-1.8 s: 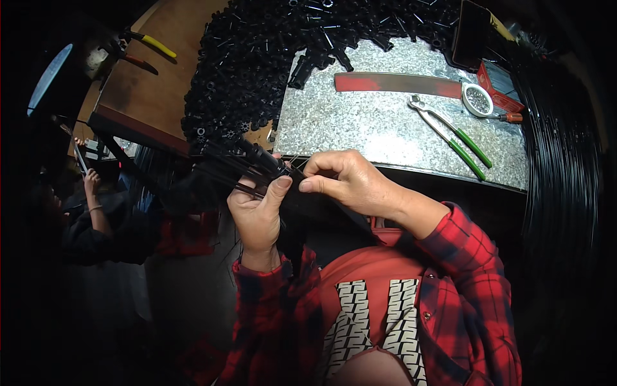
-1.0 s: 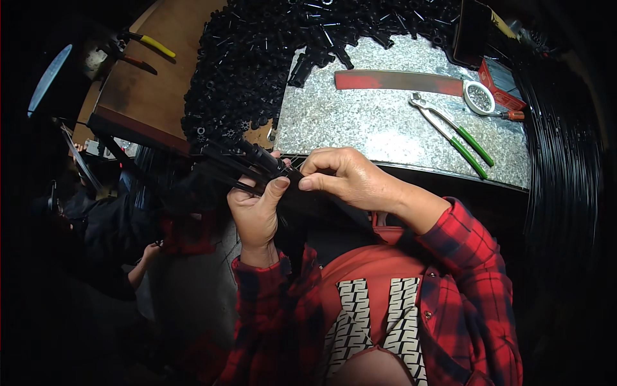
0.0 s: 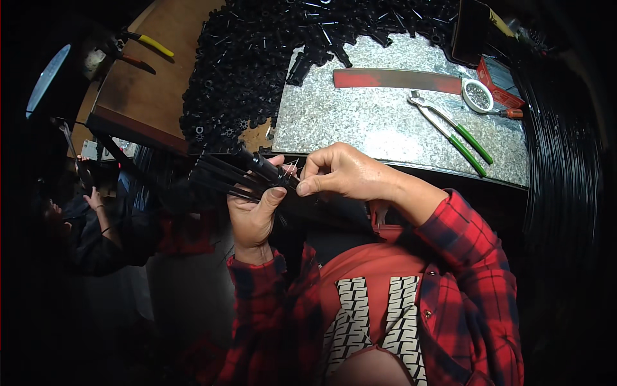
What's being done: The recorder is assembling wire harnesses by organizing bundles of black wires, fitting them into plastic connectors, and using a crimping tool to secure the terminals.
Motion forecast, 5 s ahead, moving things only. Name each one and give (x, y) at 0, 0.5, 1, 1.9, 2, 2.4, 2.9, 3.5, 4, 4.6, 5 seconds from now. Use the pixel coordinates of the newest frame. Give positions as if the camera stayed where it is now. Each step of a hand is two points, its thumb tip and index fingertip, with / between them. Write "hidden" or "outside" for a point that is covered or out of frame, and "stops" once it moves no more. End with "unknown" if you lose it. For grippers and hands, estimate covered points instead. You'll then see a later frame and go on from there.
bundle of black rods with plastic connector: (262, 178) (254, 170) (255, 171) (265, 175) (257, 177) (301, 168) (314, 177) (328, 174) (331, 179) (323, 178) (317, 166)
green-handled pincers: (446, 129) (446, 129) (446, 129) (446, 129) (446, 129) (449, 126) (471, 130) (434, 144) (407, 191) (403, 193) (399, 187)
left hand: (285, 185)/(275, 159) (281, 167)/(247, 150) (279, 167)/(265, 157) (297, 167)/(287, 157) (277, 163)/(274, 160) (329, 158)/(317, 158) (351, 167)/(339, 170) (378, 204)/(340, 150) (370, 217)/(357, 165) (371, 211)/(357, 174) (367, 200)/(351, 169)
right hand: (299, 191)/(309, 191) (285, 175)/(299, 174) (292, 181)/(300, 177) (346, 179)/(353, 151) (389, 159)/(398, 134) (459, 154)/(472, 146) (461, 163)/(464, 158) (440, 148)/(440, 135) (427, 205)/(426, 188) (421, 216)/(425, 197) (422, 214)/(429, 178)

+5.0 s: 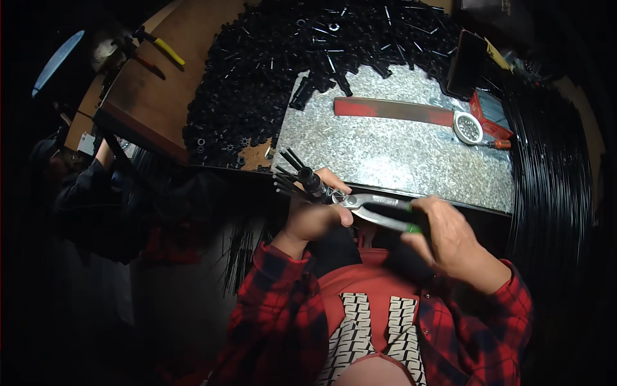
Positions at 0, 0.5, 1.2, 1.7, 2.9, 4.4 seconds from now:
green-handled pincers: (388, 211) (386, 203) (389, 208) (388, 209) (399, 213) (388, 195)
left hand: (358, 222)/(344, 193) (355, 210)/(341, 183) (345, 222)/(346, 168) (363, 214)/(345, 194) (327, 213)/(341, 190) (354, 196)/(331, 187)
right hand: (407, 237)/(416, 204) (408, 230)/(412, 203) (411, 239)/(398, 204) (400, 229)/(416, 221) (424, 227)/(433, 206) (414, 212)/(425, 199)

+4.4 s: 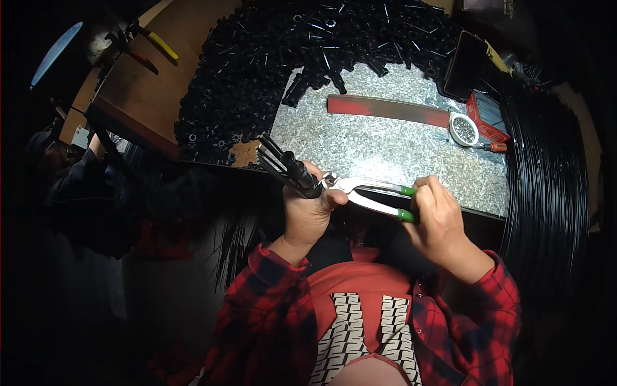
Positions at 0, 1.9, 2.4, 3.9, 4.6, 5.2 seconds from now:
bundle of black rods with plastic connector: (303, 179) (332, 202) (343, 178) (351, 191) (343, 188) (327, 184)
green-handled pincers: (381, 196) (400, 228) (399, 227) (404, 218) (400, 216) (400, 208)
left hand: (345, 197)/(323, 187) (361, 240)/(366, 198) (362, 222)/(369, 186) (373, 235)/(374, 186) (363, 231)/(370, 187) (358, 214)/(354, 177)
right hand: (406, 214)/(418, 201) (429, 251)/(433, 236) (425, 246)/(423, 254) (418, 242)/(408, 206) (416, 239)/(405, 204) (412, 229)/(406, 208)

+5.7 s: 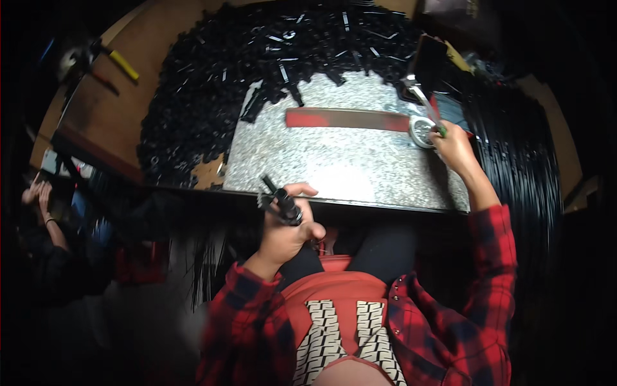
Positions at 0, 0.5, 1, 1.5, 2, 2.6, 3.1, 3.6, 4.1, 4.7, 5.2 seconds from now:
bundle of black rods with plastic connector: (287, 209) (289, 221) (290, 221) (326, 215) (311, 232) (303, 232) (298, 231) (262, 231) (263, 231) (274, 229) (280, 230)
green-handled pincers: (431, 112) (399, 118) (418, 100) (386, 200) (389, 186) (375, 205) (364, 213) (338, 203) (342, 241) (351, 237) (352, 237)
left hand: (327, 226)/(310, 192) (323, 243)/(311, 195) (330, 237)/(312, 194) (358, 244)/(337, 193) (350, 257)/(332, 206) (335, 260)/(321, 196) (324, 260)/(318, 197) (297, 270)/(302, 195) (307, 264)/(308, 215) (312, 262)/(320, 213) (323, 263)/(323, 217)
right hand: (431, 134)/(434, 130) (417, 130)/(419, 130) (421, 123)/(421, 126) (349, 223)/(347, 222) (345, 208)/(341, 210) (327, 233)/(325, 230) (322, 237)/(317, 235) (326, 250)/(331, 226) (379, 243)/(347, 214) (372, 244)/(353, 209) (375, 239)/(356, 211)

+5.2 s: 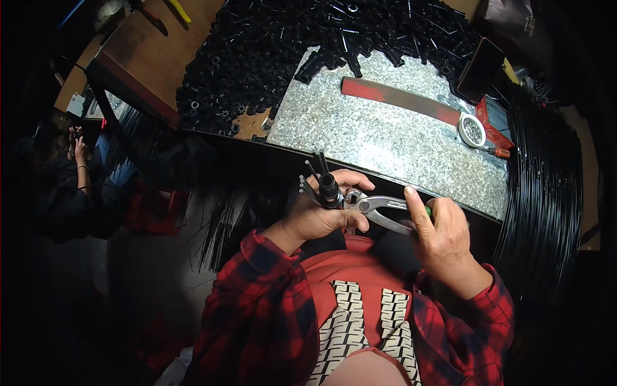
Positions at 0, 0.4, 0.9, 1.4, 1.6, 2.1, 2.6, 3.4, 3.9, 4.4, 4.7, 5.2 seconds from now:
bundle of black rods with plastic connector: (326, 191) (326, 189) (310, 187) (310, 185) (306, 189) (299, 182) (289, 181) (262, 188) (278, 195) (282, 196) (279, 204) (283, 213)
green-handled pincers: (395, 214) (395, 219) (396, 217) (398, 216) (396, 217) (388, 209) (382, 207) (362, 200) (374, 206) (374, 211) (371, 211) (375, 226)
left hand: (368, 233)/(370, 188) (373, 224)/(367, 188) (343, 229)/(356, 182) (356, 208)/(347, 191) (354, 214)/(345, 200) (347, 201)/(342, 189) (334, 217)/(330, 164) (235, 212)/(311, 174) (267, 222)/(325, 184) (279, 224)/(315, 184) (314, 244)/(316, 178) (322, 256)/(323, 196)
right hand: (416, 222)/(407, 188) (417, 236)/(406, 191) (411, 235)/(409, 187) (417, 232)/(404, 193) (419, 232)/(402, 192) (409, 224)/(390, 184) (403, 220)/(383, 183) (391, 209)/(363, 168) (403, 215)/(374, 176) (402, 220)/(374, 183) (397, 221)/(373, 179) (404, 236)/(380, 200)

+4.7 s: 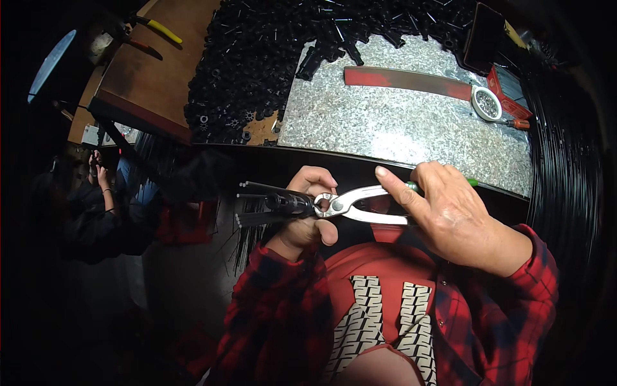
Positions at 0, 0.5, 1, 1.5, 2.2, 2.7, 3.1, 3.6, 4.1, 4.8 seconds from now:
bundle of black rods with plastic connector: (292, 207) (299, 215) (303, 210) (256, 178) (481, 187) (400, 189) (419, 162) (414, 141) (422, 139) (406, 155)
green-handled pincers: (384, 205) (389, 221) (390, 216) (436, 154) stops
left hand: (329, 244)/(329, 176) (340, 255)/(338, 193) (352, 234)/(347, 191) (186, 185)/(246, 144) (385, 215)/(407, 245) (405, 134)/(394, 81) (434, 129)/(427, 125) (273, 73)/(262, 63) (255, 94)/(253, 91) (355, 78)/(358, 49)
right hand: (416, 211)/(384, 171) (424, 227)/(393, 192) (420, 226)/(394, 184) (428, 192)/(430, 159) (447, 203)/(452, 188) (388, 227)/(391, 210) (413, 158)/(445, 153) (419, 108)/(426, 109) (429, 100)/(428, 100) (404, 118)/(409, 120)

